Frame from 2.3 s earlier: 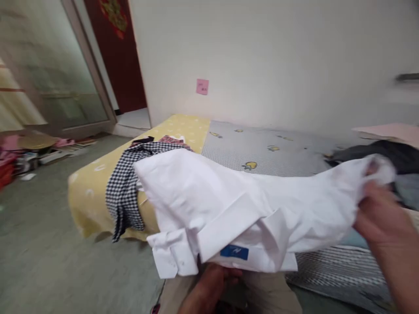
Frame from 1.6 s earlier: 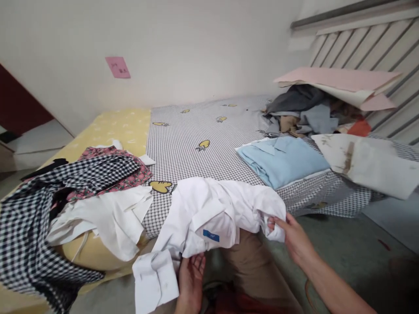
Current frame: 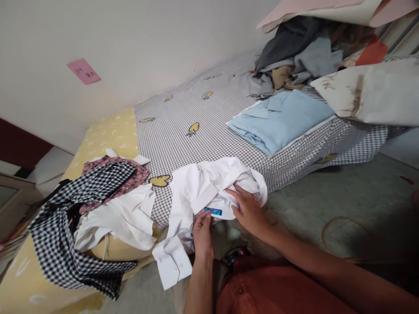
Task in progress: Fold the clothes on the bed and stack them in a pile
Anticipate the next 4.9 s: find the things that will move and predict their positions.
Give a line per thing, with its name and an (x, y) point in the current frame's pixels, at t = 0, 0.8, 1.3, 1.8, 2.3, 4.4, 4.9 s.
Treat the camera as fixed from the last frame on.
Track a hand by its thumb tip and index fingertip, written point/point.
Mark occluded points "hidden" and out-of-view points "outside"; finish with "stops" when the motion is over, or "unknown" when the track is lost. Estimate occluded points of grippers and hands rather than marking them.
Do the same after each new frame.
white dress shirt: (206, 190) (207, 189) (207, 189) (207, 189) (206, 190) (187, 189) (193, 192)
left hand: (210, 213)/(209, 213) (217, 214)/(209, 202) (214, 215)/(207, 205) (213, 214)/(210, 212) (210, 215)/(205, 209) (36, 215)/outside (165, 228)/(167, 226)
right hand: (236, 205)/(226, 190) (236, 205)/(226, 191) (236, 205)/(226, 191) (236, 204)/(225, 191) (256, 187)/(254, 176) (201, 116)/(209, 88) (233, 196)/(238, 194)

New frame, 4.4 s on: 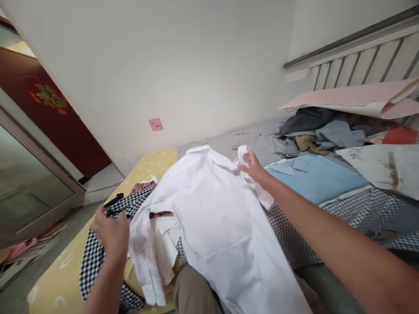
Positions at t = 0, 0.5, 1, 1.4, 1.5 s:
white dress shirt: (216, 222) (219, 229) (218, 232) (219, 245) (221, 245)
left hand: (122, 210)/(104, 206) (189, 258)/(188, 258) (159, 250)/(169, 242) (176, 286)/(192, 284) (189, 303)/(192, 303)
right hand: (237, 164)/(245, 147) (261, 245)/(266, 245) (272, 215)/(257, 219) (273, 246)/(262, 252) (270, 261)/(265, 255)

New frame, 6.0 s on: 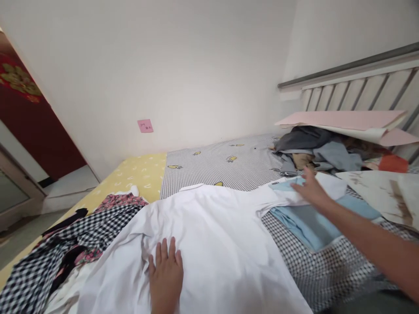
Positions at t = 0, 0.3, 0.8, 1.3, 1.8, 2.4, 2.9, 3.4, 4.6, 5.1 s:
white dress shirt: (206, 253) (197, 246) (211, 247) (206, 249) (209, 252) (207, 280) (220, 279) (222, 285) (224, 300) (228, 286)
left hand: (174, 255)/(171, 240) (174, 256)/(172, 240) (180, 253)/(182, 237) (162, 229)/(159, 221) (179, 214)/(174, 207) (185, 255)/(175, 242) (186, 256)/(176, 242) (189, 288)/(182, 263) outside outside

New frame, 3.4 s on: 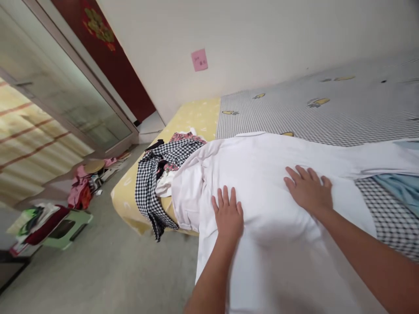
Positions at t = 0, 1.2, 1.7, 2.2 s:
white dress shirt: (268, 214) (270, 223) (271, 217) (267, 212)
left hand: (238, 205)/(233, 189) (195, 274)/(203, 276) (180, 234)/(173, 236) (165, 218)/(165, 223)

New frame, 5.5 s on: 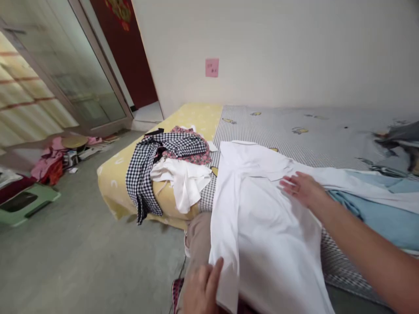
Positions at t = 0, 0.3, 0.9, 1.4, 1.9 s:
white dress shirt: (265, 222) (269, 224) (272, 234) (271, 227) (272, 226)
left hand: (206, 290)/(217, 265) (194, 277)/(197, 265) (205, 296)/(214, 283) outside/(214, 296) (201, 275)/(196, 287)
right hand: (288, 178)/(289, 171) (243, 257)/(237, 253) outside outside (229, 262)/(226, 256)

